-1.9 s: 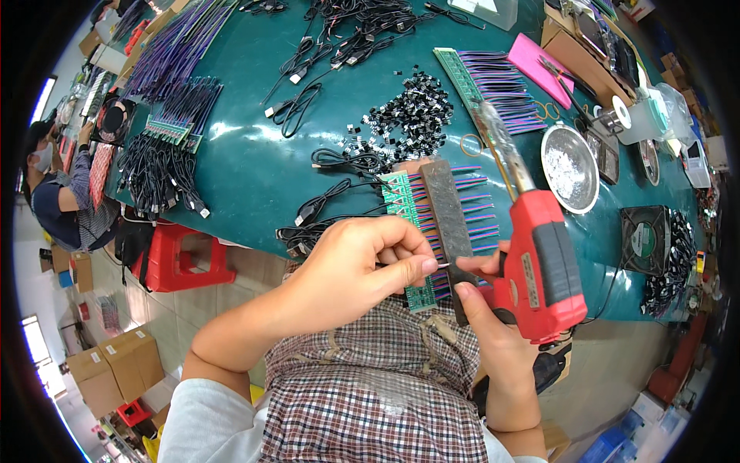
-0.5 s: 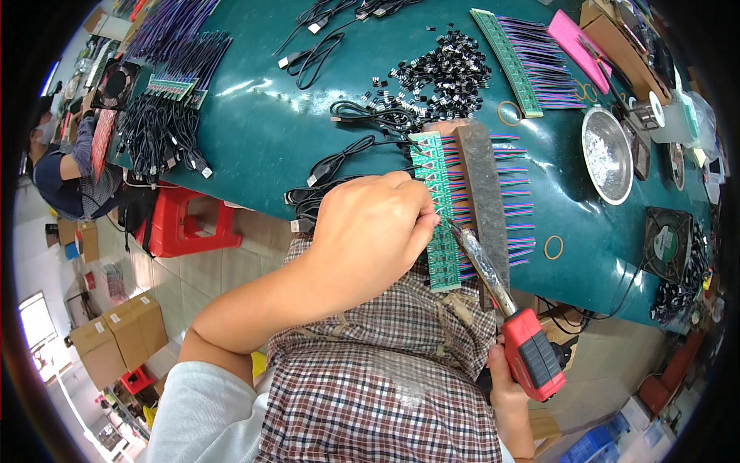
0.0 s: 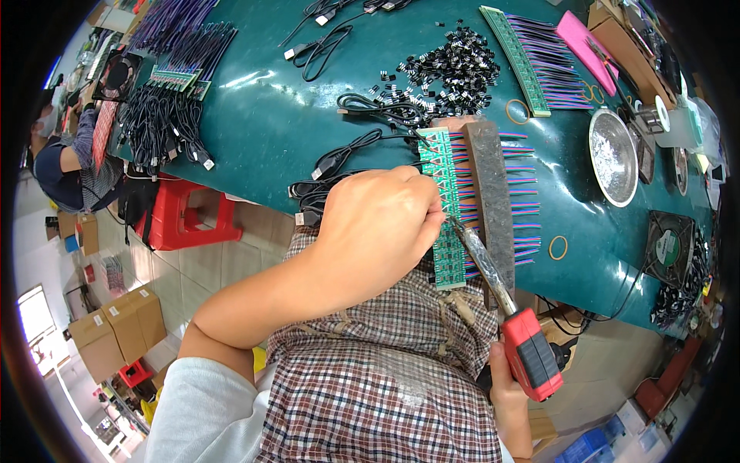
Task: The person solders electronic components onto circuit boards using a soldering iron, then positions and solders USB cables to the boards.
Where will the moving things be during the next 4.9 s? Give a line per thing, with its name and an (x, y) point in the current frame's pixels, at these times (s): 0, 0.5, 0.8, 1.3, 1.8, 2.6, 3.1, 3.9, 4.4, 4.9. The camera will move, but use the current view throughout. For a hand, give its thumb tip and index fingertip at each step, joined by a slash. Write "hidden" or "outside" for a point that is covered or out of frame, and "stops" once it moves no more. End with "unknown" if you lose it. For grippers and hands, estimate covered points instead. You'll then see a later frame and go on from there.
red soldering gun: (521, 336) (528, 343) (524, 344) (526, 343) (535, 342) (525, 342) (543, 340) (550, 328) (551, 326) (555, 340)
bundled black USB cable: (312, 214) (312, 214) (312, 215) (315, 216) (323, 217) (317, 216) (319, 216) (357, 217) (357, 217) hidden
bundled black USB cable: (320, 51) (320, 51) (320, 51) (320, 51) (320, 51) (320, 51) (320, 51) (321, 50) (310, 72) (309, 140)
right hand: (485, 349)/(499, 342) (486, 355)/(501, 346) (484, 357)/(498, 348) (484, 356)/(497, 350) (493, 356)/(504, 348) (484, 357)/(497, 350) (505, 349)/(515, 342) (519, 333)/(528, 326) (510, 331)/(518, 325) (515, 347)/(522, 343)

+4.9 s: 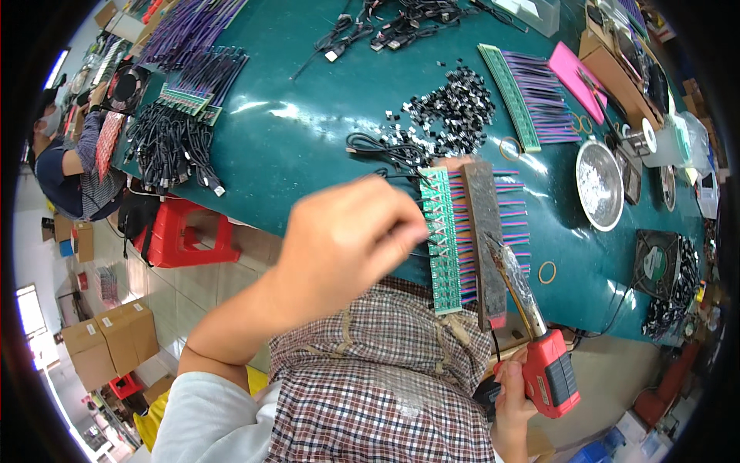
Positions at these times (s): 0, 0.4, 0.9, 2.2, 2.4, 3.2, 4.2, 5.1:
red soldering gun: (546, 357) (529, 370) (518, 367) (521, 370) (520, 371) (529, 371) (543, 357) (547, 292)
bundled black USB cable: (318, 177) (323, 249) (321, 249) (321, 250) (321, 250) (316, 249) (350, 260) (350, 260)
bundled black USB cable: (333, 34) (333, 34) (333, 34) hidden hidden hidden (334, 119) (352, 279)
left hand: (410, 226)/(405, 217) (429, 269)/(428, 261) (427, 264)/(424, 257) (428, 266)/(427, 257) (427, 267)/(426, 257) (426, 266)/(426, 257) (353, 103)/(345, 99) (429, 343)/(441, 336)
right hand: (507, 365)/(514, 361) (485, 382)/(497, 375) (475, 382)/(488, 371) (480, 383)/(491, 376) (476, 386)/(488, 377) (490, 382)/(497, 378) (505, 365)/(509, 358) (473, 330)/(511, 284)

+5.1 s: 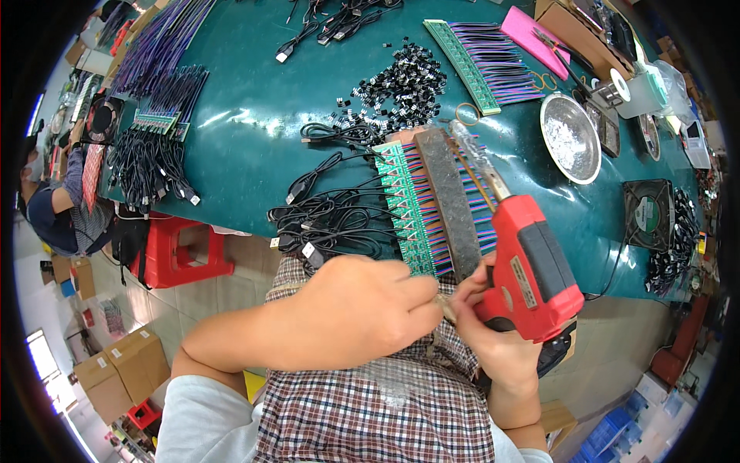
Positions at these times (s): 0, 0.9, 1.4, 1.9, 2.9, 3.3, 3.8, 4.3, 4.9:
red soldering gun: (527, 252) (535, 274) (535, 271) (525, 341) (517, 346) (514, 347) (510, 352) (520, 352) (550, 342)
bundled black USB cable: (317, 259) (400, 271) (432, 307) (306, 251) (304, 252) (304, 253) (305, 254) (308, 255) (320, 256)
left hand: (409, 320)/(419, 310) (420, 269)/(418, 261) (416, 303)/(419, 295) (404, 251)/(399, 248) (403, 249)/(397, 248) (404, 250)/(398, 248) (406, 251)/(400, 249) (408, 250)/(400, 249) (414, 253)/(405, 252)
right hand: (454, 301)/(486, 248) (444, 311)/(475, 264) (447, 312)/(479, 269) (475, 364)/(485, 353) (472, 367)/(482, 356) (473, 367)/(483, 358) (468, 373)/(482, 362) (476, 368)/(484, 366) (507, 353)/(516, 336)

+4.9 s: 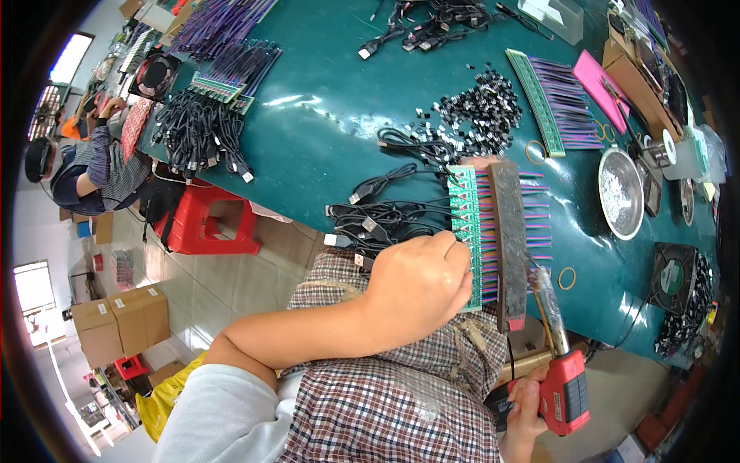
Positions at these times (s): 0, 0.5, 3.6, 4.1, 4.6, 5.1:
red soldering gun: (564, 380) (528, 383) (628, 314) (622, 333) (619, 322) (616, 327)
bundled black USB cable: (365, 258) (361, 257) (391, 264) stops
right hand: (523, 384)/(534, 370) (486, 397)/(497, 391) (587, 330)/(586, 335) (585, 331)/(590, 328) (582, 326)/(588, 322) (578, 327)/(584, 324)

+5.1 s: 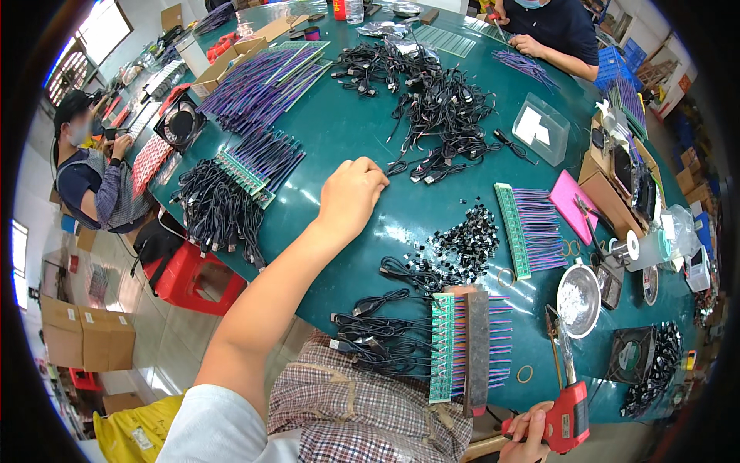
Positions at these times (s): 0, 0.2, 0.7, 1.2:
bundled black USB cable: (399, 167) (360, 203) (307, 233) (307, 233)
left hand: (379, 188)/(382, 182) (338, 223)/(341, 219) unknown

